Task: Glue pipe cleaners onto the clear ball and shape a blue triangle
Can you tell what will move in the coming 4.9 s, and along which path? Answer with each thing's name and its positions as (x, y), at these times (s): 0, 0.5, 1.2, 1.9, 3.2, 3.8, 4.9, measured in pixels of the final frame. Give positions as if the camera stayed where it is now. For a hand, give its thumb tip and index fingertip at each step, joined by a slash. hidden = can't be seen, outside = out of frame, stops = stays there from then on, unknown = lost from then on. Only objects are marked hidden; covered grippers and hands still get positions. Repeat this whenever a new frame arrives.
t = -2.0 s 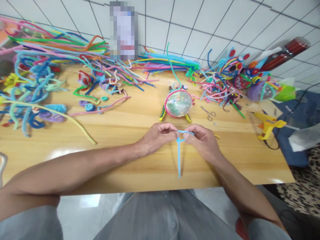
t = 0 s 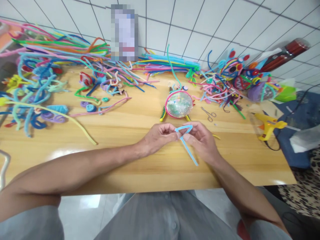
left hand: (185, 137)/(176, 138) (186, 141)/(177, 142) (185, 140)/(178, 143) (185, 133)/(177, 138) (183, 130)/(177, 136) (183, 138)/(181, 137) (181, 140)/(177, 142)
right hand: (181, 136)/(182, 129) (182, 135)/(181, 134) (182, 134)/(182, 135) (188, 129)/(186, 126) (189, 132)/(190, 129) (183, 136)/(187, 136) (183, 136)/(182, 133)

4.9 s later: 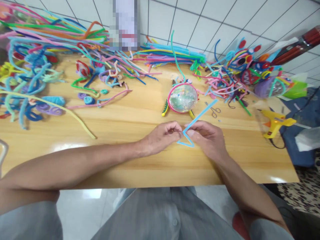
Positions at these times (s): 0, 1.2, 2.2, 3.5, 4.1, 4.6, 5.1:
light blue pipe cleaner: (186, 135) (184, 136) (186, 132) (224, 54) (220, 51) (225, 50) (231, 48)
left hand: (184, 136)/(179, 137) (181, 130)/(179, 132) (189, 125)/(179, 130) outside/(199, 66) outside/(191, 66) unknown
right hand: (186, 131)/(185, 129) (184, 137)/(180, 137) (193, 131)/(195, 125) (209, 78)/(201, 77) (203, 72)/(200, 86) unknown

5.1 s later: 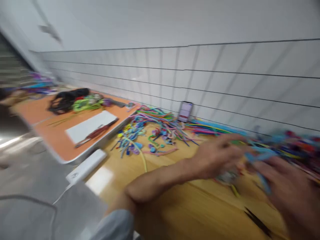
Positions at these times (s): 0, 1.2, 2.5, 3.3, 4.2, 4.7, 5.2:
light blue pipe cleaner: (260, 157) (258, 159) (265, 173) (252, 159) (247, 155) (253, 155) (248, 154)
left hand: (244, 159)/(253, 153) (260, 166)/(249, 165) (245, 160)/(242, 164) (257, 150)/(240, 154) (253, 149)/(241, 155) (259, 156)/(244, 157) (251, 150)/(239, 156)

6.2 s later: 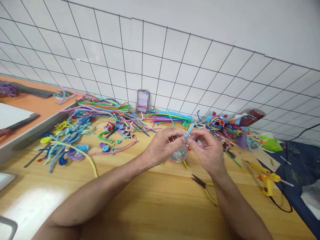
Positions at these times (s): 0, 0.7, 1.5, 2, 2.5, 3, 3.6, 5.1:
light blue pipe cleaner: (189, 133) (190, 144) (193, 142) (187, 134) (185, 135) (184, 133) (187, 134) (188, 137)
left hand: (187, 138)/(188, 143) (187, 141)/(187, 148) (185, 139)/(183, 142) (185, 128)/(183, 134) (188, 131)/(183, 133) (186, 128)/(181, 130) (183, 125)/(180, 133) (188, 139)/(188, 141)
right hand: (187, 138)/(188, 135) (191, 135)/(190, 132) (189, 141)/(186, 140) (187, 141)/(184, 140) (185, 141)/(181, 142) (191, 141)/(193, 139) (186, 138)/(185, 139) (188, 137)/(185, 135)

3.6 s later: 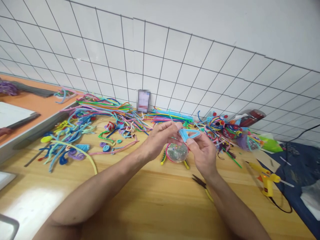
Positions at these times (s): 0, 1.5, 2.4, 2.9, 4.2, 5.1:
light blue pipe cleaner: (188, 135) (190, 138) (190, 137) (192, 139) (192, 138) (221, 193)
left hand: (185, 125)/(182, 133) (189, 139)/(189, 141) (189, 137)/(190, 139) (192, 141)/(191, 139) (196, 144)/(190, 137) (222, 208)/(210, 203)
right hand: (187, 138)/(186, 139) (189, 138)/(186, 135) (190, 137)/(190, 136) (192, 138)/(191, 140) (196, 137)/(195, 141) (233, 198)/(221, 189)

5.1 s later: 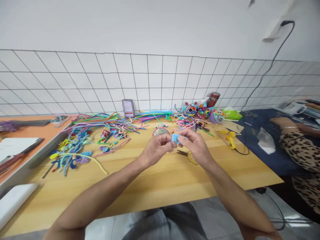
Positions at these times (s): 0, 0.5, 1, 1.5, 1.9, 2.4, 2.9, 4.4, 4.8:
light blue pipe cleaner: (175, 139) (185, 136) (182, 131) (175, 140) (163, 156) (162, 158) (160, 158) (152, 136) (154, 140)
yellow hot glue gun: (230, 137) (230, 137) (230, 137) (230, 137) (230, 137) (230, 137) (232, 137) (180, 140) (177, 143)
left hand: (177, 146)/(173, 147) (187, 135)/(182, 139) (183, 130)/(178, 136) (174, 138)/(172, 142) (162, 155)/(161, 159) (160, 170)/(163, 160) (158, 168)/(162, 161) (152, 136)/(153, 139) (154, 141)/(155, 144)
right hand: (177, 136)/(177, 138) (183, 134)/(184, 138) (182, 136)/(182, 141) (176, 144)/(178, 149) (166, 158)/(169, 159) (194, 145)/(196, 149) (223, 137)/(230, 140) (175, 145)/(174, 146) (173, 148)/(171, 149)

